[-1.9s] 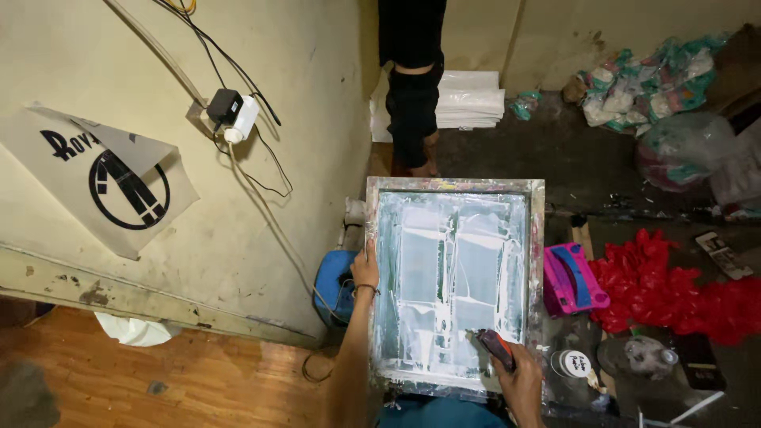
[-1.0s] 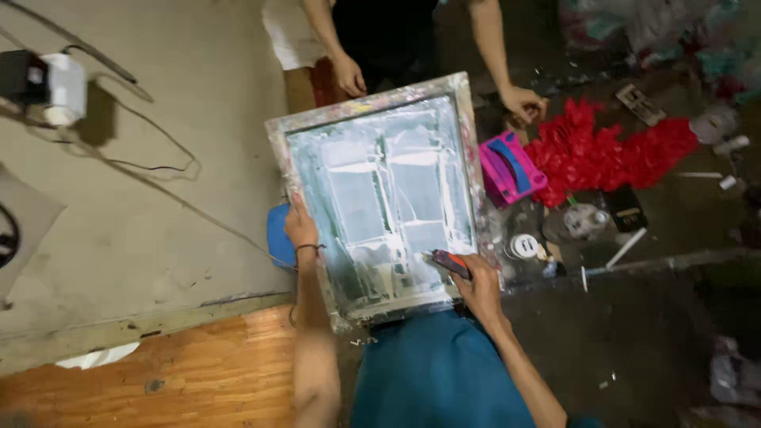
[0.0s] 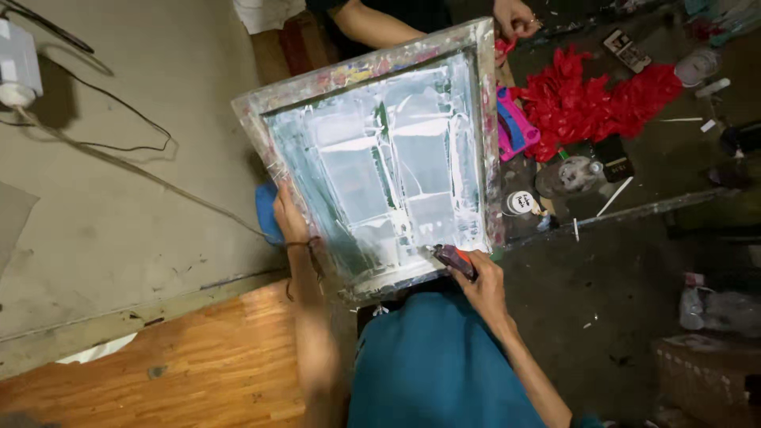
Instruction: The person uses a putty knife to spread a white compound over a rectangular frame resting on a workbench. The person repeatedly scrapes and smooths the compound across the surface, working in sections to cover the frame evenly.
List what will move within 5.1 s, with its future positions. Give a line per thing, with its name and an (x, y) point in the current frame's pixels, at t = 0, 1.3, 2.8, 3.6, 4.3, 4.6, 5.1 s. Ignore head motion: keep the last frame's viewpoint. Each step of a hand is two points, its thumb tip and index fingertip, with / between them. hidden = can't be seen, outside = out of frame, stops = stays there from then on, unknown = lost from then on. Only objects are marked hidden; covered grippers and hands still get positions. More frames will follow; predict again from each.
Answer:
dark squeegee scraper with red edge: (457, 262) (457, 234) (418, 159) (407, 132) (403, 206) (368, 189) (353, 137)
left hand: (279, 181)/(292, 178) (280, 169)/(291, 168) (295, 166)/(308, 181) (308, 177)/(315, 194) (299, 166)/(311, 179) stops
right hand: (449, 270)/(455, 259) (455, 243)/(457, 231) (413, 161)/(405, 156) (408, 133)/(400, 133) (412, 213)/(398, 212) (372, 194)/(366, 192) (358, 139)/(348, 142)

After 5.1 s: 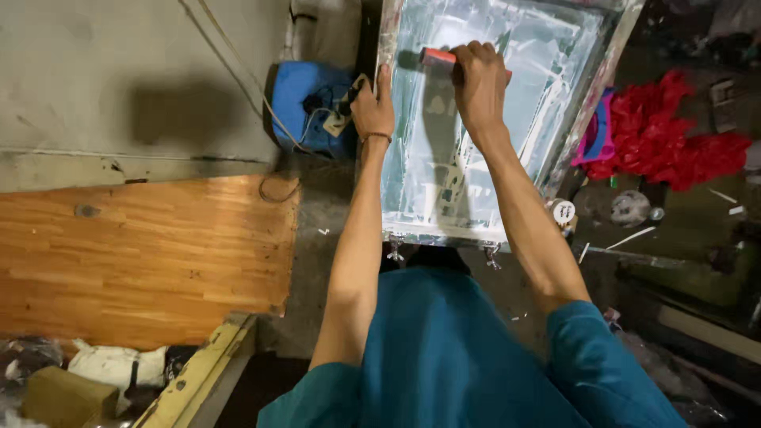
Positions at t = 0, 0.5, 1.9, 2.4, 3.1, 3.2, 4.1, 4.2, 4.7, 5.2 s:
paint-stained rectangular screen frame: (487, 114) (468, 118) (483, 123) (482, 120) (467, 121) (470, 124) (474, 129) stops
dark squeegee scraper with red edge: (465, 64) (443, 94) (485, 208) (475, 178) (539, 224) (542, 227) (490, 202) (490, 197) (464, 216) (459, 215)
left hand: (385, 71)/(382, 87) (383, 74)/(383, 98) (377, 80)/(373, 79) (381, 76)/(377, 80) (367, 79)/(370, 88) (371, 82)/(376, 88) (374, 87)/(379, 95) (372, 87)/(374, 102) (376, 88)/(375, 92) (378, 92)/(382, 89)
right hand: (467, 70)/(456, 67) (451, 95)/(437, 94) (474, 216)/(490, 211) (461, 189)/(475, 176) (524, 228)/(537, 238) (527, 232)/(538, 237) (477, 202)/(492, 203) (476, 194)/(494, 195) (464, 221)/(455, 209) (463, 226)/(447, 210)

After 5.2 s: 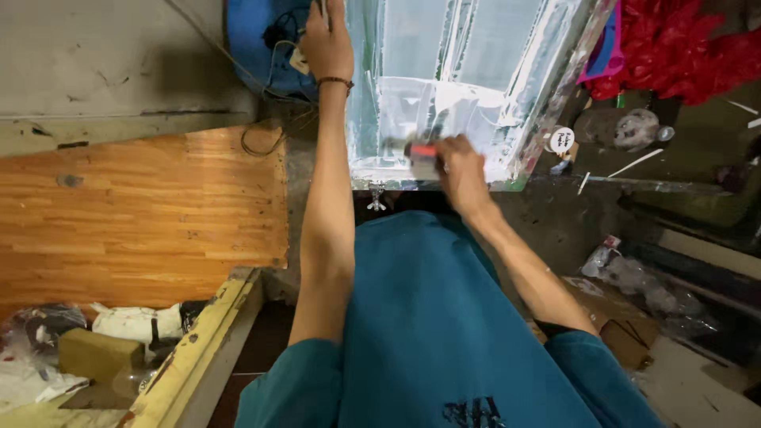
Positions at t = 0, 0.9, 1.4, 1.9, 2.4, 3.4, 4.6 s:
paint-stained rectangular screen frame: (454, 45) (455, 39) (451, 37) (449, 30) (448, 37) (451, 31) (464, 32)
dark squeegee scraper with red edge: (442, 152) (417, 121) (482, 130) (497, 124) outside (471, 99) (412, 78)
left hand: (331, 7)/(340, 4) (334, 0)/outside outside/(339, 10) outside/(331, 6) outside/(335, 14) outside/(339, 2) outside/(339, 11)
right hand: (447, 165)/(428, 148) (414, 128)/(407, 105) (487, 146)/(488, 117) (491, 124)/(482, 116) outside (467, 102)/(460, 103) (402, 82)/(395, 65)

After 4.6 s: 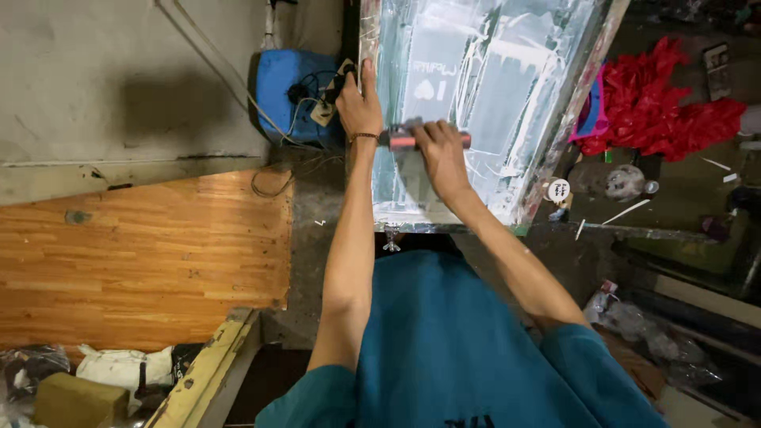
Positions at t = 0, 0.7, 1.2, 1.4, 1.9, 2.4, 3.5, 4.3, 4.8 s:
paint-stained rectangular screen frame: (473, 102) (453, 106) (464, 102) (473, 98) (459, 98) (454, 99) stops
dark squeegee scraper with red edge: (428, 138) (427, 70) (450, 160) (472, 181) (520, 190) (508, 184) (535, 189) (487, 151) (512, 146)
left hand: (368, 65)/(365, 82) (364, 68)/(363, 93) (365, 62)/(362, 68) (364, 62)/(364, 72) (351, 67)/(352, 72) (357, 59)/(351, 70) (348, 62)/(348, 70) (349, 68)/(354, 86) (350, 66)/(348, 82)
right hand: (419, 140)/(414, 127) (418, 67)/(415, 58) (440, 174)/(437, 156) (470, 194)/(476, 177) (505, 194)/(518, 192) (515, 183)/(519, 179) (521, 198)/(535, 188) (485, 163)/(484, 153) (517, 164)/(521, 145)

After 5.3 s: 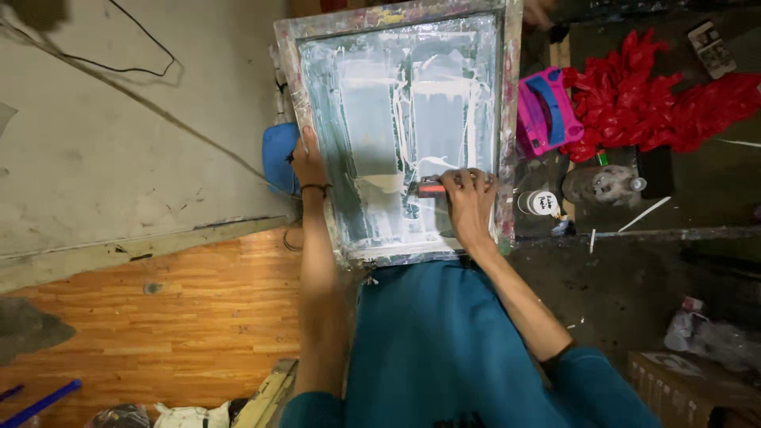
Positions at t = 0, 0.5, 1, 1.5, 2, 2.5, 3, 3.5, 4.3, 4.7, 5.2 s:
dark squeegee scraper with red edge: (453, 187) (452, 184) (453, 185) (464, 198) (477, 225) (464, 214) (496, 111) (428, 69) (452, 89) (466, 154) (442, 134)
left hand: (308, 131)/(316, 141) (306, 124)/(314, 133) (306, 125)/(309, 132) (300, 117)/(304, 126) (293, 125)/(307, 127) (297, 125)/(309, 125) (298, 130)/(310, 133) (303, 127)/(315, 134) stops
right hand: (452, 187)/(442, 181) (447, 191)/(445, 173) (453, 184)/(449, 180) (456, 208)/(459, 190) (467, 236)/(478, 219) (455, 225)/(465, 211) (475, 121)/(501, 103) (416, 91)/(441, 65) (452, 101)/(442, 79) (472, 171)/(466, 157) (435, 133)/(434, 137)

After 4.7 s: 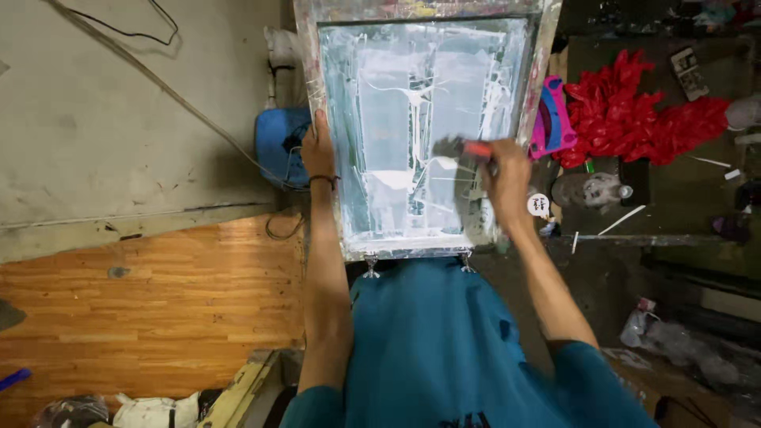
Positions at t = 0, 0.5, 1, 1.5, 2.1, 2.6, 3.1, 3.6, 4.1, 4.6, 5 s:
dark squeegee scraper with red edge: (479, 150) (456, 128) (446, 99) (434, 133) (396, 159) (403, 85) (388, 104) (391, 97) (409, 188) (467, 216) (479, 210)
left hand: (320, 110)/(328, 116) (322, 109)/(328, 116) (327, 114)/(332, 135) (324, 110)/(333, 122) (325, 113)/(334, 121) (326, 111)/(334, 123) (328, 112)/(337, 124) (331, 112)/(341, 123) (329, 108)/(334, 120) (321, 111)/(322, 110) (317, 107)/(310, 114)
right hand: (483, 167)/(480, 152) (450, 126)/(446, 131) (443, 97)/(438, 92) (439, 144)/(448, 146) (393, 159)/(387, 152) (400, 93)/(412, 96) (396, 105)/(388, 110) (392, 99)/(387, 99) (404, 199)/(399, 182) (460, 223)/(471, 215) (472, 218)/(483, 209)

